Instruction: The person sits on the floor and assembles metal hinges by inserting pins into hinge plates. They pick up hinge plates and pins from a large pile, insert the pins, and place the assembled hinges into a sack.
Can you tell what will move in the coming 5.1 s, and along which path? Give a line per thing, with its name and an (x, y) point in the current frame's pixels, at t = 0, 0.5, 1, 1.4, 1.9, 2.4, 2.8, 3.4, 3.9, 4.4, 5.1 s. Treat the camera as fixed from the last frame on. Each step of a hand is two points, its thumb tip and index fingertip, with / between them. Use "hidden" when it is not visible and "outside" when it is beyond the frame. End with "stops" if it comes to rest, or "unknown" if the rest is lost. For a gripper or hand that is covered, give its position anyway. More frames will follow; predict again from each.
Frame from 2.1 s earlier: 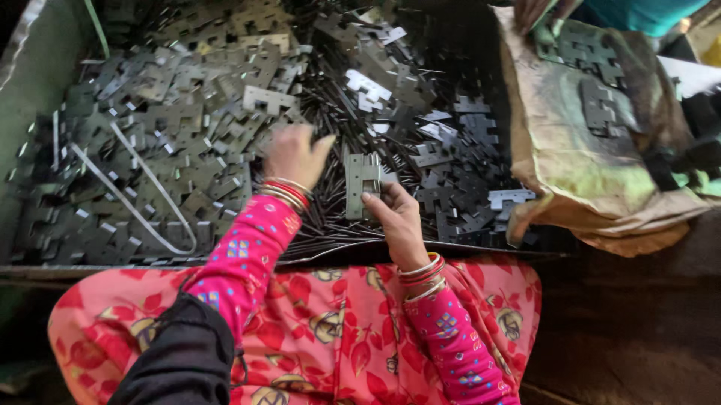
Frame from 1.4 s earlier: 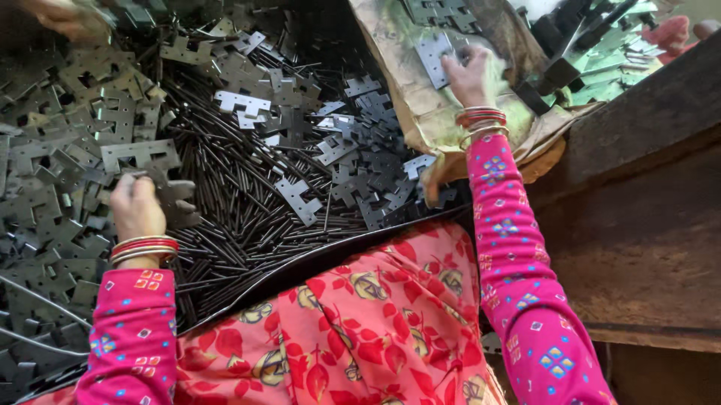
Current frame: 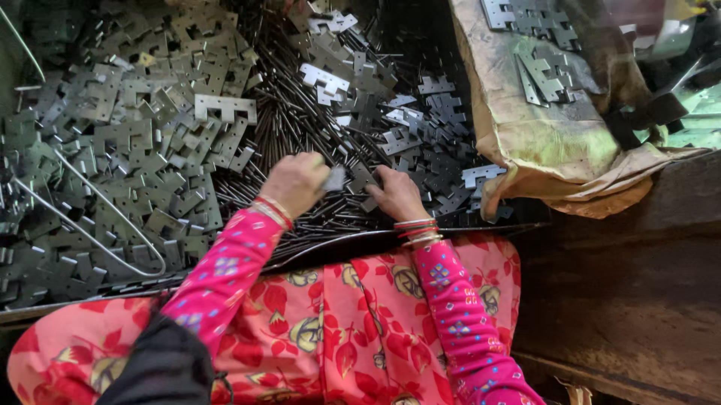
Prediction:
large hinge plate: (332, 180) (327, 187) (255, 168) (280, 186) (326, 173) (353, 158) (556, 104) (544, 100) stops
small hinge plate: (363, 182) (370, 174) (344, 154) (295, 178) hidden hidden hidden hidden hidden hidden hidden
large hinge plate: hidden hidden hidden hidden hidden (203, 132) (144, 136) (308, 181) (308, 206) (253, 137) (269, 182)
small hinge plate: hidden hidden hidden hidden hidden hidden hidden (405, 160) (399, 144) (379, 186) (288, 191)
left hand: (325, 182)/(318, 180) (316, 186)/(313, 185) (261, 153)/(277, 155) (254, 149)/(288, 156) (206, 168)/(174, 162) (181, 136)/(179, 126) (151, 127)/(172, 123) (313, 177)/(316, 191) (302, 221)/(300, 207) (275, 151)/(273, 150) (253, 153)/(291, 161)
right hand: (369, 184)/(380, 177) (367, 178)/(376, 171) (349, 152)/(350, 145) (304, 171)/(310, 160) (330, 180)/(331, 171) (359, 170)/(362, 159) (547, 99)/(560, 91) (396, 178)/(418, 170) (418, 156)/(422, 149) (377, 191)/(376, 183) (286, 221)/(294, 186)

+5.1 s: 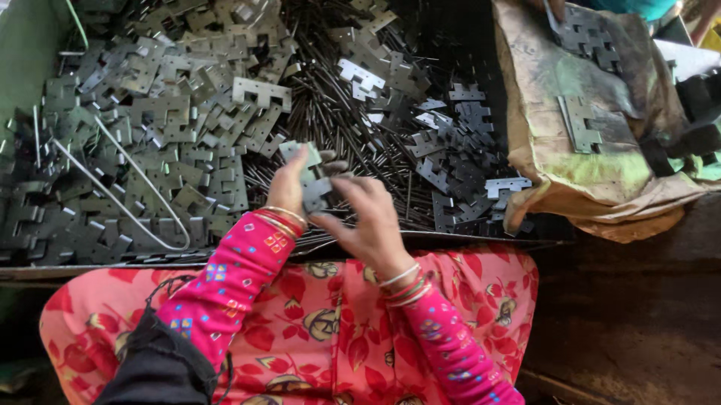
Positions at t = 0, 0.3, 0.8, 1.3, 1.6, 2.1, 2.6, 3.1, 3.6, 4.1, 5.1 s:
large hinge plate: (308, 175) (340, 181) (364, 171) (651, 122) (617, 135) (620, 128) stops
large hinge plate: hidden hidden hidden (271, 142) (294, 188) (256, 112) (313, 137) (297, 131) (313, 168) (343, 174) (573, 82)
small hinge plate: hidden hidden hidden hidden hidden (428, 171) (440, 169) (401, 182) (369, 159) hidden hidden
left hand: (295, 146)/(329, 157) (341, 153)/(357, 162) (242, 125)/(239, 134) (261, 131)/(270, 119) (313, 191)/(307, 176) (267, 128)/(267, 100) (321, 162)/(318, 152) (308, 155)/(304, 149) (310, 145)/(328, 151) (340, 155)/(353, 157) (267, 155)/(249, 141)
right hand: (323, 214)/(336, 182) (348, 193)/(345, 181) (366, 184)/(368, 175) (645, 121)/(654, 120) (626, 134)/(659, 135) (432, 176)/(438, 176) (474, 159)/(452, 164) (409, 194)/(413, 184) (372, 166)/(375, 156) (358, 188)/(352, 179) (572, 89)/(579, 92)

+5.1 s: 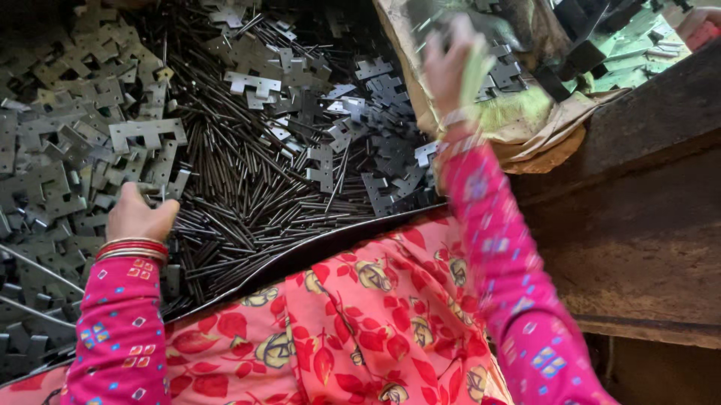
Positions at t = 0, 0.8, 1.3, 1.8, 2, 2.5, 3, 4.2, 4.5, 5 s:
large hinge plate: (152, 195) (164, 196) (221, 207) (139, 190) (153, 196) (230, 216) (238, 214) (379, 70) (455, 43) (484, 59)
small hinge plate: hidden (308, 169) (306, 144) (319, 160) (314, 164) (248, 203) hidden hidden hidden hidden
large hinge plate: hidden hidden hidden hidden hidden hidden hidden (118, 246) (149, 187) (100, 208)
left hand: (170, 203)/(147, 196) (162, 201)/(185, 191) (211, 221)/(209, 209) (156, 178)/(166, 169) (160, 174)/(176, 172) (200, 185)/(235, 188) (219, 188)/(250, 194) (127, 242)/(114, 237) (121, 189)/(94, 167) (63, 204)/(79, 175)
right hand: (436, 35)/(444, 36) (307, 181)/(316, 161) (329, 140)/(324, 138) (321, 165)/(323, 155) (314, 151)/(317, 142) (242, 179)/(243, 166) (257, 216)/(253, 204) (402, 85)/(397, 75) (460, 35)/(487, 24) (333, 140)/(333, 134)

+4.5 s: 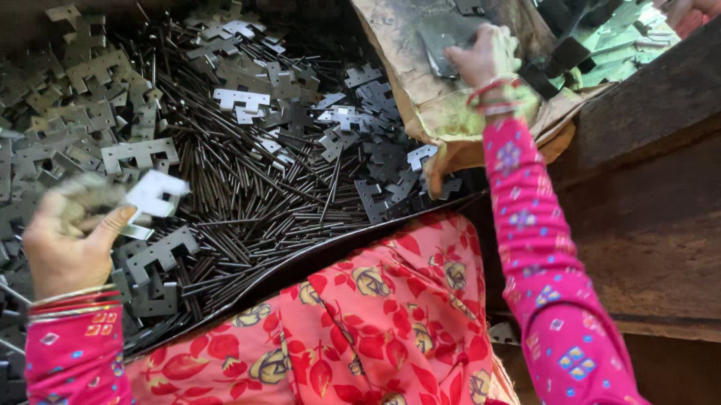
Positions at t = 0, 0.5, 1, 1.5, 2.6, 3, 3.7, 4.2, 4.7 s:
large hinge plate: (448, 47) (477, 62) (477, 62) (477, 62) hidden hidden hidden hidden hidden
large hinge plate: (151, 202) (104, 225) (237, 207) (135, 206) (198, 222) (192, 222) (385, 43) (433, 38) hidden
small hinge plate: hidden hidden (326, 162) (317, 172) (232, 200) hidden hidden hidden hidden
large hinge plate: hidden hidden hidden hidden hidden hidden (194, 213) (147, 193) (151, 197)
left hand: (125, 205)/(99, 185) (69, 222)/(84, 193) (230, 223)/(229, 211) (139, 183)/(169, 186) (169, 199)/(204, 195) (162, 197)/(207, 193) (195, 222)/(182, 211) (136, 204)/(145, 183) (181, 207)/(179, 205)
right hand: (452, 39)/(479, 27) (332, 147)/(332, 141) (327, 180)/(334, 152) (318, 188)/(305, 158) (231, 209)/(235, 186) (222, 233)/(216, 223) (410, 59)/(409, 44) (396, 83)/(398, 65) (369, 149)/(375, 137)

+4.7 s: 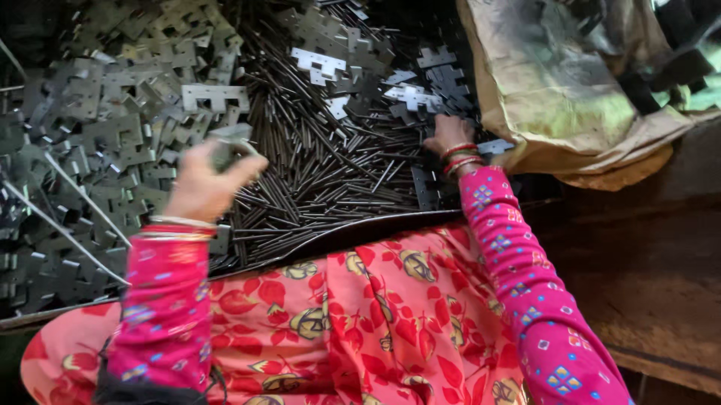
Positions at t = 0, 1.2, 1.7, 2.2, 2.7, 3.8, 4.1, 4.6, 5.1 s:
large hinge plate: (231, 146) (307, 207) (231, 166) (260, 185) (308, 179) (559, 51) (550, 55) stops
small hinge plate: hidden (380, 168) (373, 140) (286, 193) hidden hidden hidden hidden hidden
large hinge plate: hidden hidden hidden hidden hidden (199, 152) (276, 176) (297, 205) (289, 201)
small hinge plate: hidden hidden hidden hidden hidden hidden hidden (414, 155) (388, 160)
left hand: (257, 162)/(253, 159) (290, 203)/(291, 203) (233, 141)/(252, 143) (242, 153)/(276, 154) (223, 172)/(194, 176) (181, 123)/(225, 141) (287, 180)/(282, 183) (281, 215)/(290, 205) (270, 205)/(278, 200)
right hand: (429, 143)/(438, 132) (376, 167)/(388, 161) (387, 137)/(381, 139) (279, 215)/(289, 190) (327, 181)/(322, 173) (525, 59)/(544, 47) (414, 152)/(427, 142) (411, 167)/(425, 154) (399, 154)/(395, 150)

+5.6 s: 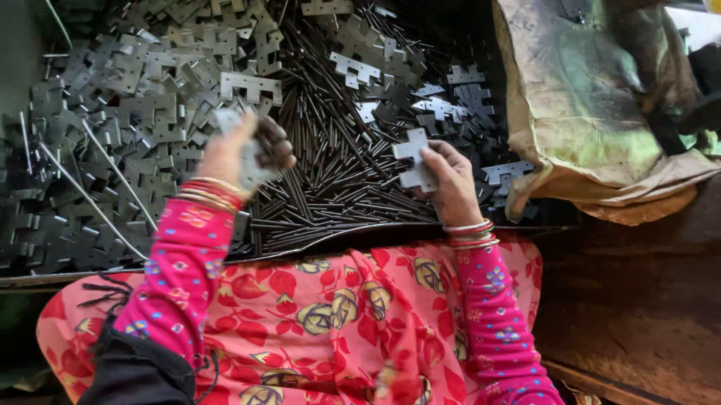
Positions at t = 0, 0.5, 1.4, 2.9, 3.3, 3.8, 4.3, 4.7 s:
large hinge plate: (246, 149) (296, 174) (365, 166) (592, 77) (592, 77) hidden hidden hidden
small hinge plate: (415, 160) (319, 170) hidden hidden hidden hidden hidden hidden
large hinge plate: hidden hidden hidden (193, 101) (289, 179) (285, 179) (294, 189) (283, 187)
small hinge plate: hidden hidden hidden hidden (400, 148) (393, 160) (389, 165) (385, 164)
left hand: (254, 122)/(268, 125) (276, 136)/(313, 150) (191, 187)/(189, 180) (187, 99)/(218, 100) (278, 190)/(285, 178) (264, 189)/(273, 183) (277, 199)/(282, 192) (270, 195)/(276, 182)
right hand: (425, 152)/(416, 146) (324, 159)/(331, 142) (376, 169)/(373, 164) (444, 153)/(454, 143) (421, 164)/(420, 150) (407, 167)/(410, 164) (404, 173)/(407, 168) (403, 172)/(406, 164)

